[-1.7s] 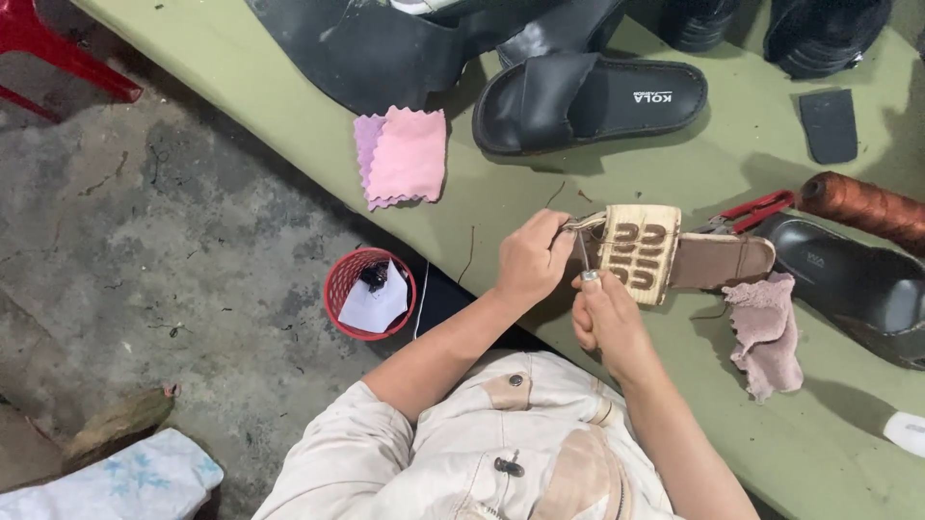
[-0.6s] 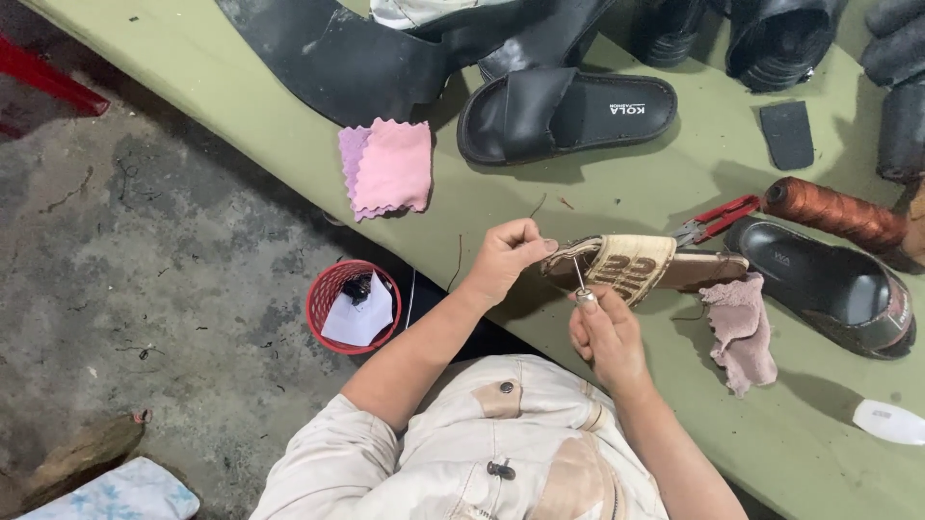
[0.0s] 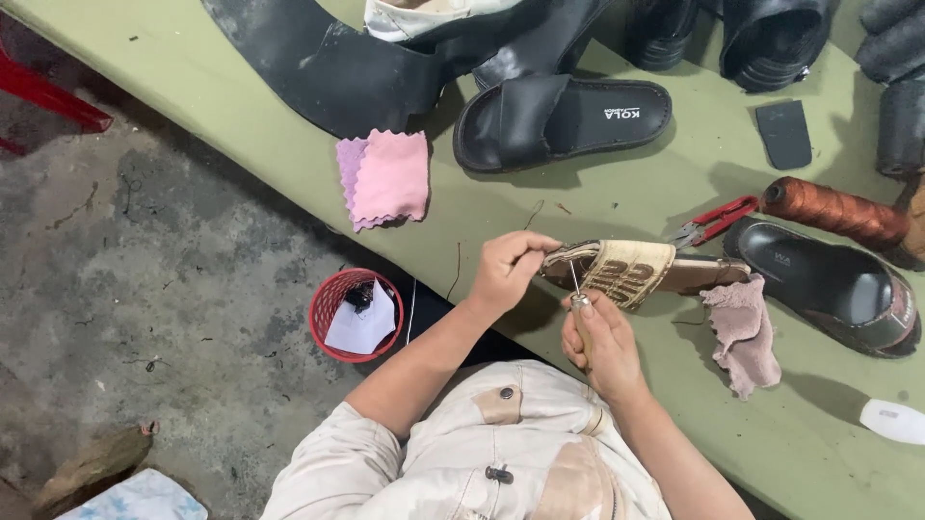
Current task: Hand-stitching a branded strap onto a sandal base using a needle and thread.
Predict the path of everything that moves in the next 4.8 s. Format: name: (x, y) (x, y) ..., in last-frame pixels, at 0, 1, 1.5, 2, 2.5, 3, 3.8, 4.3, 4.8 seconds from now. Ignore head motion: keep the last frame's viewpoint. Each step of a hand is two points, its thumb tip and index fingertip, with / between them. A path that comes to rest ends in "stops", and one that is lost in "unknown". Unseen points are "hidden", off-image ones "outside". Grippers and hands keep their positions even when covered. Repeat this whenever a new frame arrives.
brown sandal with cream logo strap: (639, 270) (642, 266) (642, 269) (642, 269) (638, 254) (656, 256) (634, 259) (658, 262) (632, 267)
wooden-handled stitching awl: (581, 306) (585, 288) (578, 295) (589, 306) (647, 334) (647, 337) stops
length of brown stitching thread: (556, 253) (558, 241) (552, 243) (549, 245) (545, 209) (541, 204) (575, 238) (575, 245) (586, 254)
left hand: (542, 247)/(559, 246) (557, 239)/(557, 232) (558, 245)/(560, 239) (557, 244)/(558, 235) (538, 228)/(537, 213) (539, 235)/(539, 218) (564, 247)/(554, 234) (564, 249)/(555, 240) (561, 248)/(558, 243)
right hand: (588, 303)/(568, 300) (583, 295)/(582, 293) (588, 300)/(571, 303) (591, 309)/(574, 310) (634, 343)/(652, 324) (567, 229)/(574, 219) (597, 234)/(597, 225) (577, 258)/(582, 259) (635, 242)/(648, 216)

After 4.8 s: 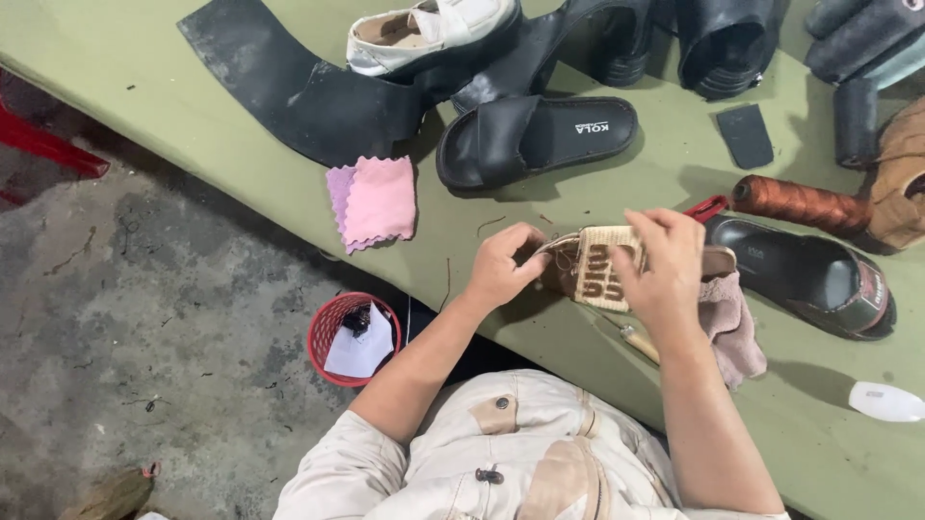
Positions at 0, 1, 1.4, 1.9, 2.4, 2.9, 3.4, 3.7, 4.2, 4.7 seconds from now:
brown sandal with cream logo strap: (614, 267) (626, 268) (638, 262) (631, 262) (636, 263) (636, 262) (631, 261) (625, 261) (624, 262) (618, 266)
right hand: (614, 243)/(624, 217) (713, 237)/(710, 239) (571, 249)/(572, 252) (562, 268)/(567, 252) (570, 260)/(571, 262) (572, 264)/(578, 263) (573, 265)/(586, 252) (600, 276)/(598, 274) (607, 268)/(597, 260) (651, 233)/(644, 247)

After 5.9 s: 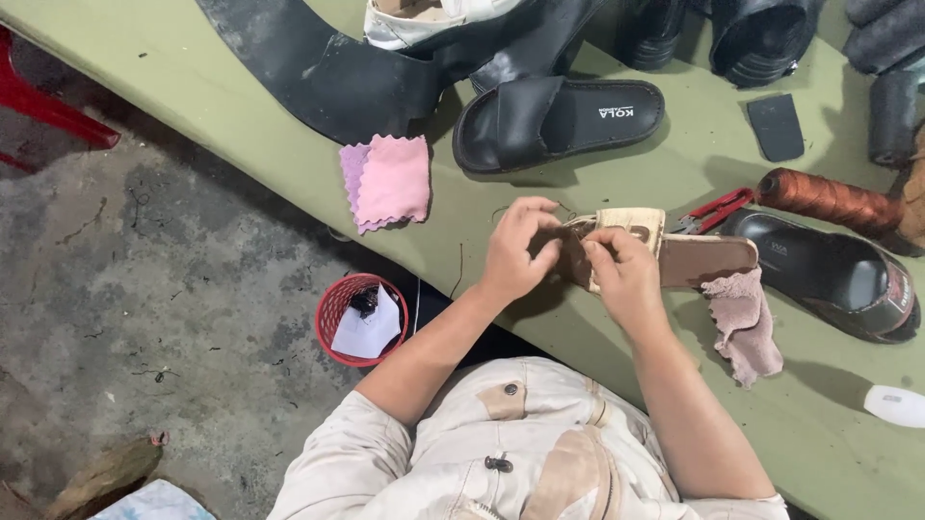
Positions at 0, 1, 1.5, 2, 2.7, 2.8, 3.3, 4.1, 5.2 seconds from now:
brown sandal with cream logo strap: (647, 251) (642, 251) (655, 252) (655, 252) (650, 256) (650, 256) (629, 260) (647, 255) (651, 256)
length of brown stitching thread: (572, 237) (588, 232) (572, 236) (567, 244) (569, 247) (569, 247) (596, 242) (573, 246) (582, 242)
left hand: (562, 239)/(559, 229) (567, 238)/(562, 241) (569, 243)/(564, 242) (568, 249)/(566, 251) (568, 245)/(571, 241) (570, 245)/(572, 241) (571, 241)/(571, 239) (572, 241)/(572, 240) (560, 248)/(584, 238)
right hand: (592, 243)/(587, 244) (618, 237)/(616, 230) (577, 240)/(578, 239) (574, 244)/(568, 238) (569, 264)/(573, 249) (561, 274)/(578, 251) (629, 240)/(638, 236) (575, 255)/(582, 244) (589, 257)/(583, 249)

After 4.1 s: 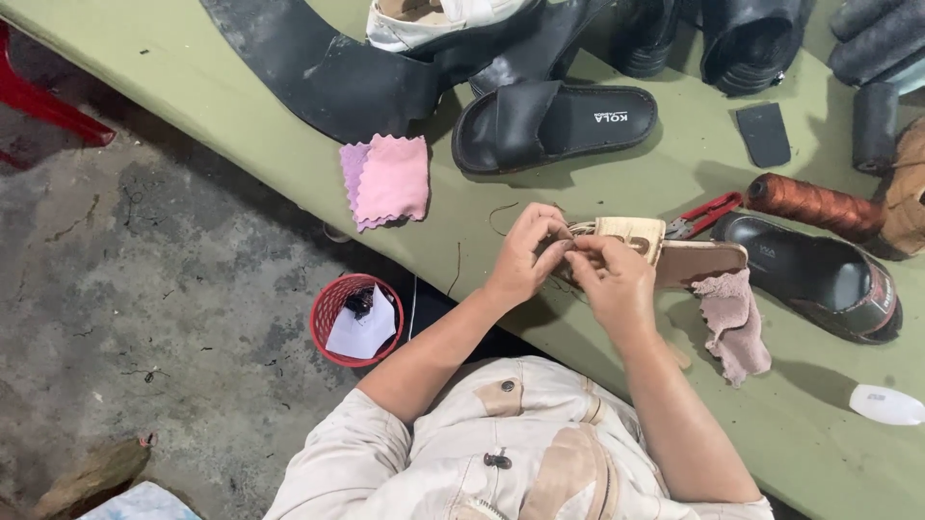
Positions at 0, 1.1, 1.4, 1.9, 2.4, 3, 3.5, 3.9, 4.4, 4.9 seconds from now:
brown sandal with cream logo strap: (642, 253) (646, 254) (639, 256) (651, 255) (652, 255) (628, 257) (628, 257) (634, 273) (643, 281) (644, 289)
length of brown stitching thread: (569, 244) (579, 240) (595, 242) (579, 237) (574, 240) (542, 235) (580, 245) (585, 262) (588, 285) (568, 271)
left hand: (569, 239)/(569, 238) (557, 246)/(580, 236) (558, 246)/(580, 239) (568, 243)/(575, 239) (570, 244)/(569, 245) (490, 237)/(488, 237) (538, 215)/(552, 183) (566, 235)/(562, 251) (576, 261)/(545, 269) (522, 210)/(510, 228)
right hand: (572, 253)/(578, 243) (585, 255)/(580, 247) (617, 239)/(613, 240) (591, 238)/(589, 241) (583, 242)/(580, 246) (604, 242)/(607, 226) (648, 250)/(628, 250) (633, 295)/(620, 283) (613, 314)/(618, 304) (613, 319)/(613, 317)

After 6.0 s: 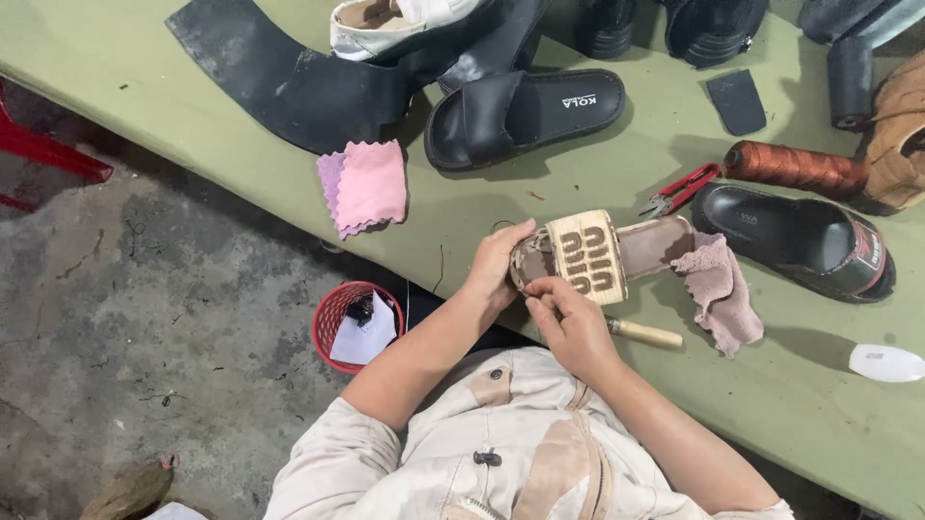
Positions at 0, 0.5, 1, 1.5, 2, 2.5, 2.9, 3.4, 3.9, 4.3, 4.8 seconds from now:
brown sandal with cream logo strap: (598, 254) (594, 255) (602, 248) (600, 270) (601, 274) (601, 273) (606, 266) (603, 262) (596, 259) (587, 239) (505, 222)
wooden-handled stitching awl: (633, 331) (633, 331) (633, 331) (633, 331) (633, 331) (633, 331) (633, 331) (633, 331) (633, 331) (633, 331) (606, 329)
length of brown stitching thread: (529, 280) (532, 277) (535, 272) (554, 241) (555, 248) (552, 247) (523, 232) stops
left hand: (535, 225)/(532, 237) (525, 221)/(522, 229) (546, 265)/(518, 248) (543, 259)/(516, 254) (537, 228)/(521, 246) (531, 229)/(523, 239) (531, 252)/(536, 252) (553, 270)/(545, 265) (541, 272)/(537, 272) (531, 223)/(536, 207) (442, 165)/(438, 139)
right hand: (535, 299)/(530, 292) (545, 291)/(536, 283) (557, 300)/(561, 271) (567, 224)/(577, 233) (571, 222)/(581, 241) (572, 220)/(582, 240) (590, 209)/(593, 230) (597, 205)/(599, 225) (594, 203)/(599, 221) (603, 185)/(603, 188) (605, 347)/(602, 309)

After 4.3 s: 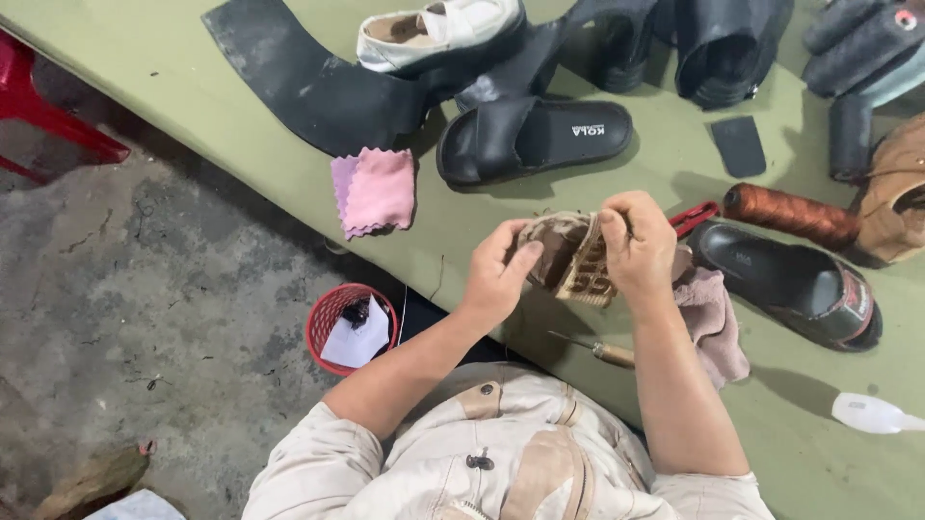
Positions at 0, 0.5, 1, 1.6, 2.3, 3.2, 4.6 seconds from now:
brown sandal with cream logo strap: (587, 260) (510, 234) (531, 236) (536, 248) (534, 261) (535, 248) (529, 258)
wooden-handled stitching awl: (608, 352) (598, 351) (656, 348) (563, 257) (575, 274) (571, 281) (563, 286)
length of brown stitching thread: (526, 248) (526, 248) (526, 248) (526, 248) (526, 248) (478, 299) (474, 294)
left hand: (534, 239)/(540, 225) (454, 175)/(453, 149) (469, 183)/(498, 173) (528, 187)/(537, 178) (526, 201)/(540, 193) (538, 203)/(532, 207) (544, 207)/(526, 210)
right hand: (606, 209)/(606, 213) (596, 369)/(596, 331) (620, 325)/(617, 314) (555, 227)/(539, 203) (559, 232)/(544, 211) (553, 235)/(545, 231) (553, 241)/(543, 237)

